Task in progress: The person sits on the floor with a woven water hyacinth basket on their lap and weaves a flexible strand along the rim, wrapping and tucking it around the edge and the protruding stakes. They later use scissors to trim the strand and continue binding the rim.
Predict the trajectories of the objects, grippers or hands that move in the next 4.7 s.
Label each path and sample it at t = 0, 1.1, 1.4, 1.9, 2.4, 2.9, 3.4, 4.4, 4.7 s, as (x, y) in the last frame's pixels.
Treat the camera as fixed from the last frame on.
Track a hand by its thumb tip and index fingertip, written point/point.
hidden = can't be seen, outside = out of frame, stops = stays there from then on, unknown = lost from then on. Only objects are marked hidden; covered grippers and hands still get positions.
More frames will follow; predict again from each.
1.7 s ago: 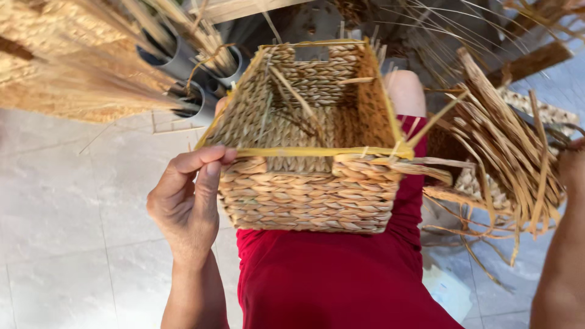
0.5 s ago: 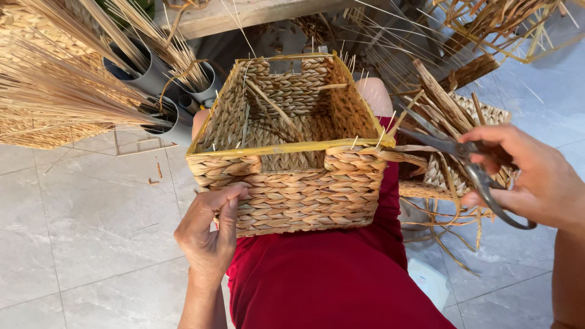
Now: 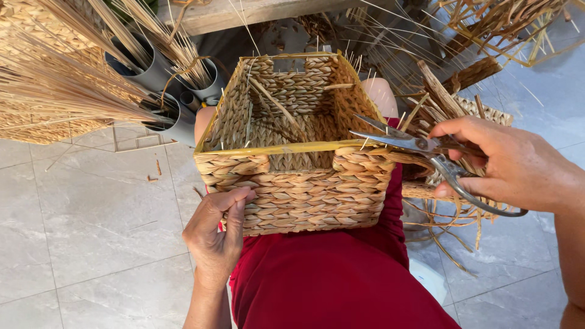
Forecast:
metal scissors: (430, 148) (436, 150) (450, 153) (428, 145) (413, 148) (406, 212) (398, 191) (365, 191) (426, 193)
tan water hyacinth weaving strand: (411, 159) (411, 159) (411, 159) (411, 159) (411, 159) (398, 158) (396, 159) (372, 160) (383, 165)
left hand: (241, 196)/(243, 191) (244, 195)/(247, 190) (246, 195)/(248, 189) (247, 194)/(248, 189) (250, 196)/(253, 191) (306, 166)/(310, 148) (351, 153)/(346, 146) (343, 151)/(352, 123) (355, 148)/(360, 141)
right hand: (451, 188)/(442, 134) (444, 197)/(442, 140) (453, 191)/(453, 143) (432, 195)/(440, 133) (420, 187)/(424, 131) (408, 203)/(415, 175) (385, 194)/(375, 179) (369, 188)/(355, 167) (406, 197)/(427, 173)

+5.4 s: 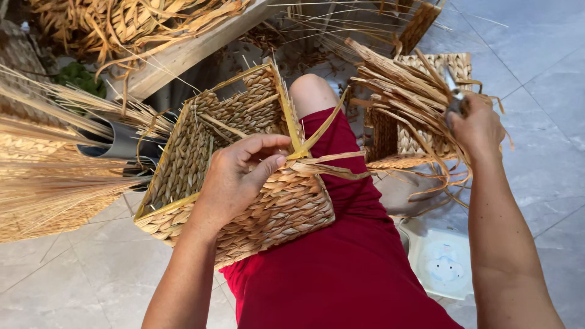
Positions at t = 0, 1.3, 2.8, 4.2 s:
woven water hyacinth basket: (236, 169) (237, 167) (283, 115) (259, 105)
tan water hyacinth weaving strand: (334, 166) (332, 152) (249, 112) (242, 208)
left hand: (281, 158)/(285, 140) (302, 148)/(304, 131) (168, 141)/(158, 126) (178, 140)/(170, 135)
right hand: (443, 112)/(462, 92) (349, 156)/(338, 136) (371, 70)/(373, 68) (188, 137)/(183, 130)

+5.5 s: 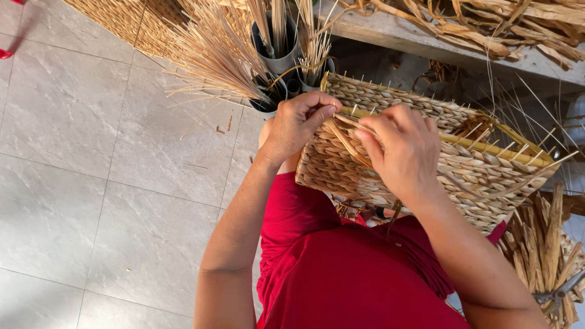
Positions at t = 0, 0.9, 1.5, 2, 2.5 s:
tan water hyacinth weaving strand: (352, 151) (361, 180) (346, 187) (343, 183) (343, 180)
left hand: (333, 108)/(336, 102) (340, 111)/(339, 104) (347, 111)/(347, 109) (349, 113)/(354, 108) (337, 109)/(340, 93)
right hand: (354, 139)/(361, 130) (353, 118)/(356, 110) (388, 136)/(395, 121) (387, 146)/(402, 136) (396, 158)/(410, 150)

